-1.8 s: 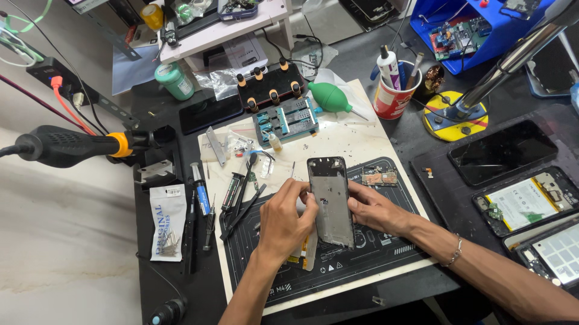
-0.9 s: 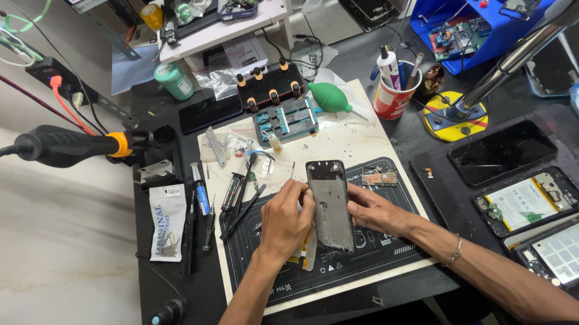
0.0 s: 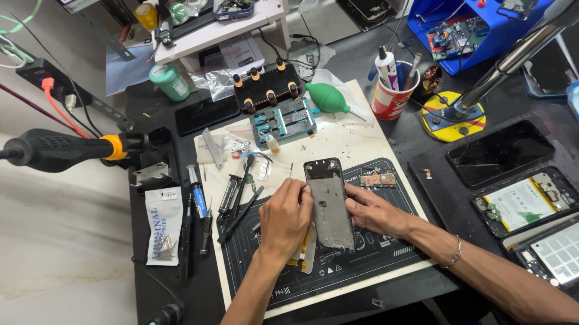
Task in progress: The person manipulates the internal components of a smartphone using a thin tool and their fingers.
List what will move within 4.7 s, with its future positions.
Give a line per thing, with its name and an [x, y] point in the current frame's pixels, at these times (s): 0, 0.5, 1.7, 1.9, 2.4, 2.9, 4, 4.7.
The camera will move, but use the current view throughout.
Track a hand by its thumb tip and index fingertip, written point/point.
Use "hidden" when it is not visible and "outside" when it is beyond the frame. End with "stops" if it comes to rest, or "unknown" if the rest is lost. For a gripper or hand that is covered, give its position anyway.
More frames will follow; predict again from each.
left hand: [306, 189]/[305, 191] [311, 192]/[308, 188] [307, 181]/[306, 180] [306, 189]/[305, 179] [304, 182]/[303, 180] stops

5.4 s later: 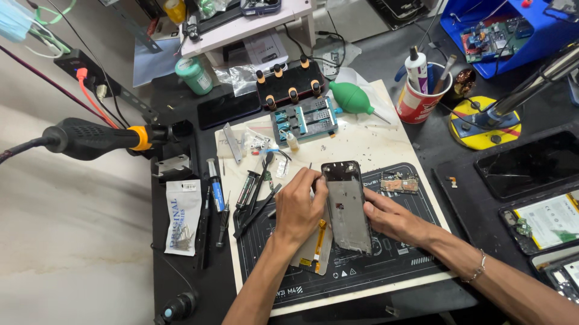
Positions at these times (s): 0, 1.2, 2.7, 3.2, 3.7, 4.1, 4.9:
left hand: [321, 179]/[321, 179] [320, 178]/[321, 180] [315, 174]/[316, 173] [314, 177]/[313, 173] [318, 187]/[315, 178] [318, 193]/[314, 180] [309, 182]/[311, 178]
right hand: [367, 203]/[348, 190] [368, 203]/[346, 192] [369, 201]/[344, 195] [365, 201]/[341, 199] [370, 201]/[343, 202] [372, 198]/[345, 205] [375, 195]/[347, 208]

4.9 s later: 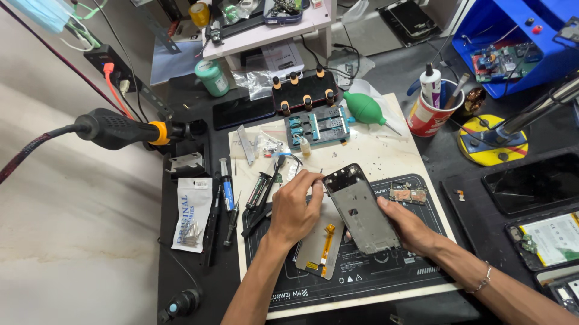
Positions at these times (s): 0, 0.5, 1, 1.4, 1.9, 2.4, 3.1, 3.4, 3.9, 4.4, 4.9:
smartphone frame with grey metal plate: [360, 209] [361, 207] [362, 205] [361, 210] [360, 208] [365, 216] [368, 218] [367, 224] [363, 226] [365, 227] [369, 222]
left hand: [319, 182]/[321, 179] [319, 183]/[319, 181] [327, 191]/[322, 177] [321, 183]/[319, 184] [323, 192]/[319, 184] [323, 187]/[324, 186] [333, 195]/[331, 188] [332, 196]/[331, 191] [335, 194]/[332, 190] [331, 194]/[330, 193] [336, 198]/[332, 192]
right hand: [381, 198]/[353, 211] [381, 194]/[352, 209] [383, 193]/[355, 202] [380, 202]/[353, 206] [379, 199]/[354, 210] [385, 210]/[353, 194] [384, 206]/[350, 204] [384, 218]/[353, 193] [376, 230]/[347, 195] [376, 225]/[347, 196] [392, 213]/[350, 199]

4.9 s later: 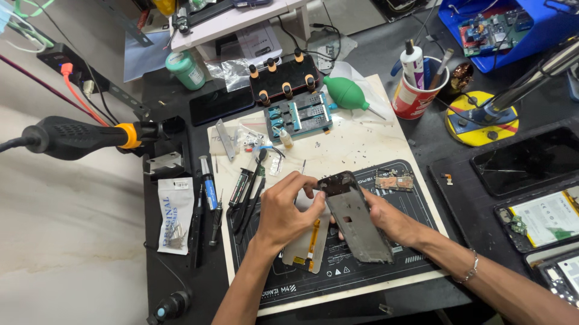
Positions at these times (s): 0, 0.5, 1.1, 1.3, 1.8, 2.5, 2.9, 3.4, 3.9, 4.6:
thin silver precision knife: hidden hidden hidden hidden hidden hidden [312, 185] [296, 191] [279, 197] [281, 201]
left hand: [320, 194]/[315, 188] [314, 188]/[313, 189] [317, 194]/[314, 188] [316, 193]/[315, 191] [311, 184]/[313, 183] [315, 189]/[314, 190] [295, 180]/[308, 176] [310, 179]/[308, 169] [309, 187]/[317, 176] [310, 190]/[319, 182]
right hand: [378, 209]/[337, 193] [374, 207]/[334, 198] [372, 208]/[334, 196] [373, 210]/[333, 198] [376, 203]/[338, 197] [368, 212]/[336, 199] [374, 198]/[337, 192] [381, 195]/[339, 188] [380, 194]/[342, 185] [382, 199]/[341, 187]

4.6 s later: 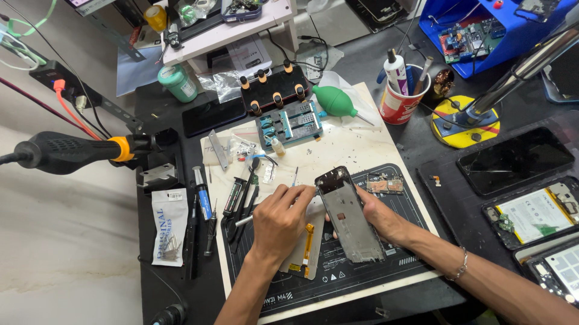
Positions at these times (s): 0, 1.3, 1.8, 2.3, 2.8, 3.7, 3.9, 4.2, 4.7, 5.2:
right hand: [371, 204]/[332, 193] [367, 194]/[336, 195] [366, 201]/[336, 191] [363, 201]/[333, 193] [363, 197]/[333, 194] [362, 203]/[333, 192] [360, 202]/[333, 193] [357, 201]/[332, 196] [359, 196]/[334, 199] [362, 190]/[335, 200]

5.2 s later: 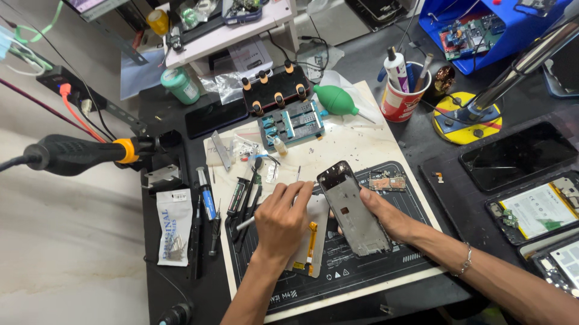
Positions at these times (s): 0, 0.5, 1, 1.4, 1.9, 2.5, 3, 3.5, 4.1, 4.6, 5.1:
smartphone frame with grey metal plate: [353, 208] [350, 212] [348, 213] [350, 209] [350, 211] [348, 212] [350, 211] [349, 212] [347, 213] [351, 212] [345, 218]
thin silver precision knife: [274, 208] [277, 211] [277, 212] [277, 212] [277, 210] [275, 212] [271, 209] [274, 210] [275, 212] [265, 210] [249, 232]
left hand: [300, 200]/[306, 184] [303, 201]/[310, 187] [304, 198]/[310, 188] [303, 199]/[309, 187] [303, 199]/[310, 189] [301, 199]/[308, 188] [296, 198]/[305, 187] [302, 201]/[309, 191] [302, 197]/[308, 187] [288, 193]/[294, 180] [308, 196]/[304, 186]
right hand: [363, 190]/[336, 201] [360, 198]/[335, 194] [357, 202]/[333, 196] [361, 194]/[334, 201] [360, 196]/[334, 201] [354, 200]/[333, 202] [359, 194]/[336, 203] [354, 200]/[332, 201] [350, 203]/[332, 204] [355, 198]/[334, 206] [352, 207]/[330, 204]

